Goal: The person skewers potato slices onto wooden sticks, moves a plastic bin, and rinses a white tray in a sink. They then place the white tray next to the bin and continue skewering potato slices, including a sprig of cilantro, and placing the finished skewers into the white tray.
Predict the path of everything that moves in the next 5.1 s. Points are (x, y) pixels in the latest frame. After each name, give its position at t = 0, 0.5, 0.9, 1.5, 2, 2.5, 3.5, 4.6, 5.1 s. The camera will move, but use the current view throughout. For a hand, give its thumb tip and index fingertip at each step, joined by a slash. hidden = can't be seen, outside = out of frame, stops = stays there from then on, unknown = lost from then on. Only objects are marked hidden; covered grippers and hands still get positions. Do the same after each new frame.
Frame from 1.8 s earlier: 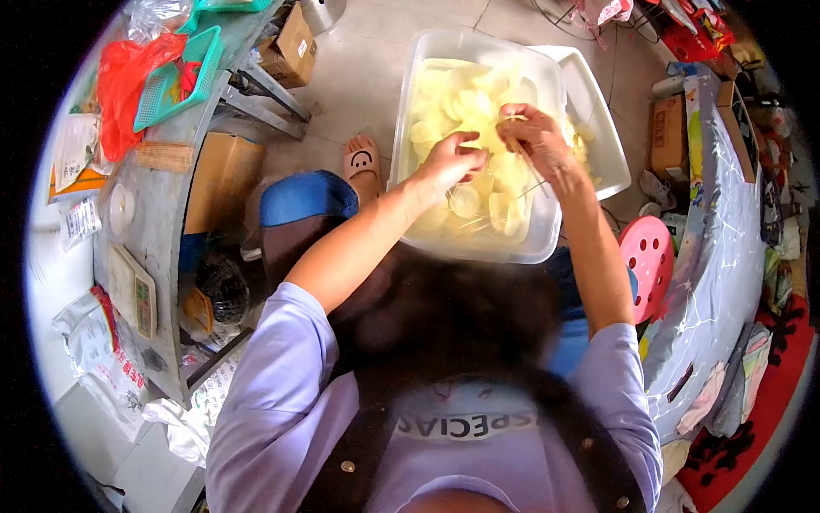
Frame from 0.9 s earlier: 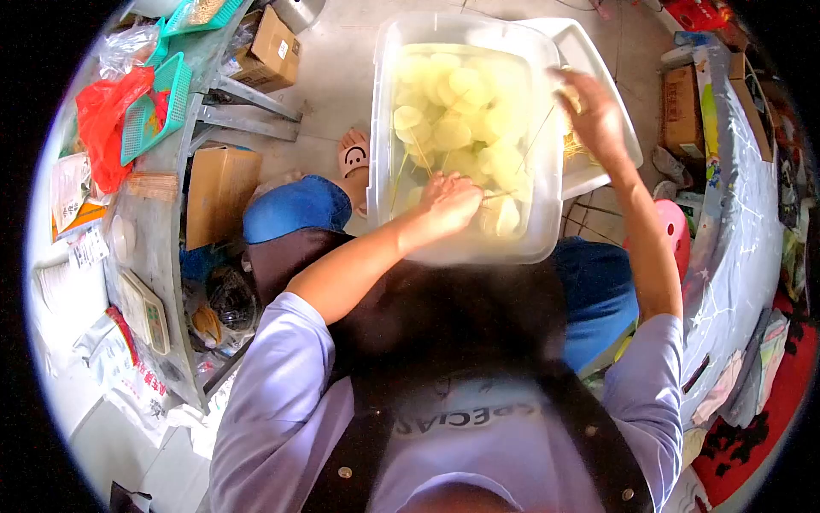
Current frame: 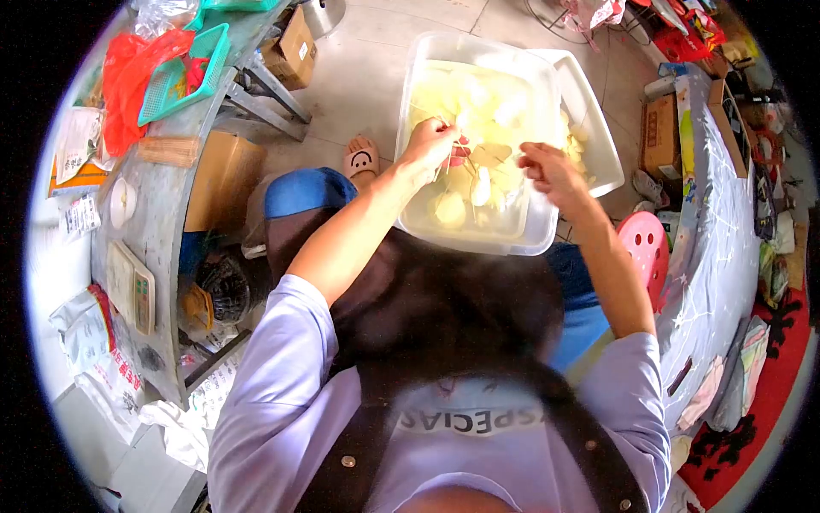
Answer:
bunch of potato slice skewers: (471, 186) (481, 186) (507, 191) (605, 103) (579, 132) hidden hidden hidden hidden
bunch of potato slice skewers: hidden hidden hidden hidden (466, 125) (457, 136) (451, 146) (485, 137) (618, 123)
left hand: (457, 126)/(463, 133) (477, 151)/(481, 140) (499, 174)/(515, 157) (482, 158)/(453, 129) (465, 162)/(450, 124) (467, 165)/(452, 150) (477, 164)/(490, 164) (498, 179)/(499, 184) (477, 177)/(467, 168)
right hand: (526, 147)/(520, 149) (487, 139)/(482, 147) (520, 149)/(520, 146) (603, 129)/(603, 117) (513, 117)/(506, 101) (485, 119)/(478, 117) (492, 176)/(469, 155) (508, 169)/(508, 178) (614, 142)/(607, 147)

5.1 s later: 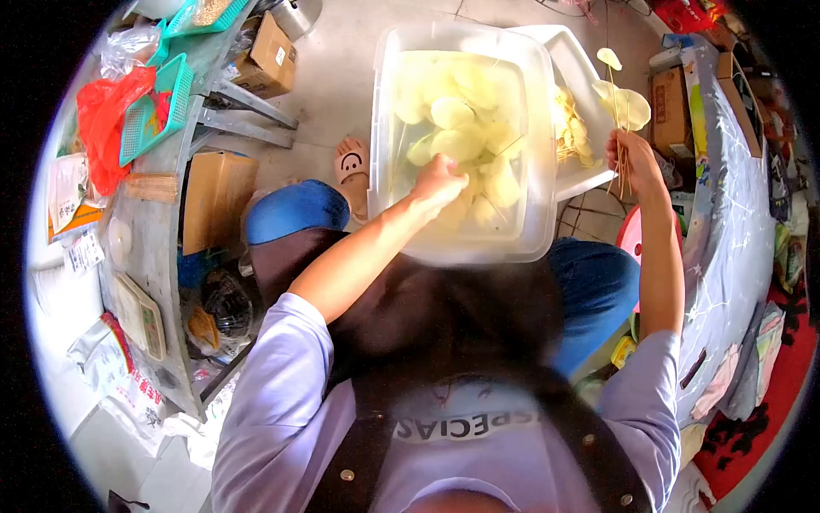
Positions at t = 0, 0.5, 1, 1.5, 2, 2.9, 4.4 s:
bunch of potato slice skewers: (621, 108) (566, 109) hidden hidden hidden hidden hidden
bunch of potato slice skewers: hidden hidden (474, 184) (432, 135) (428, 143) (411, 109) (574, 129)
left hand: (465, 178)/(455, 167) (466, 184)/(459, 187) (445, 176)/(446, 175) (448, 160)/(457, 158) (452, 166)/(452, 155) (442, 120)/(459, 129) (447, 131)/(450, 128)
right hand: (618, 129)/(610, 135) (532, 124)/(518, 113) (518, 134)/(514, 133) (496, 91)/(490, 90) (513, 101)/(523, 100) (552, 148)/(554, 145) (584, 109)/(582, 93)

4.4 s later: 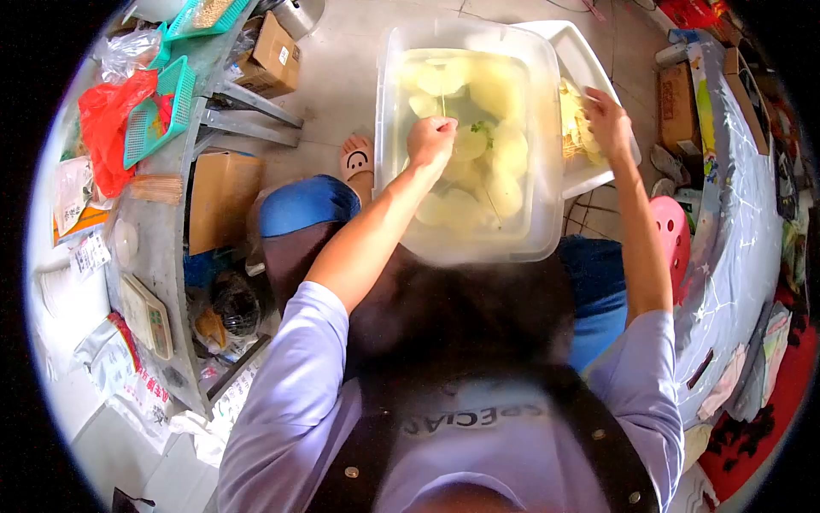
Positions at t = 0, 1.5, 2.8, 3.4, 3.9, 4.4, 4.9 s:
bunch of potato slice skewers: (580, 126) (565, 137) hidden hidden hidden hidden hidden
bunch of potato slice skewers: (439, 87) (470, 130) (575, 128) hidden hidden hidden hidden
bunch of potato slice skewers: hidden hidden hidden (470, 162) (479, 175) (495, 121) (595, 78)
green cilantro sprig: (482, 130) (482, 130) (482, 130) (482, 130) (482, 130) (482, 130) (465, 104)
left hand: (452, 129)/(455, 125) (469, 170)/(463, 167) (445, 159)/(432, 152) (449, 162)/(445, 151) (460, 152)/(466, 155) (488, 183)/(495, 176) (470, 149)/(467, 143)
right hand: (591, 106)/(588, 89) (467, 163)/(471, 170) (492, 203)/(492, 200) (476, 208)/(476, 205) (502, 152)/(489, 145) (490, 144)/(487, 151) (595, 99)/(594, 92)

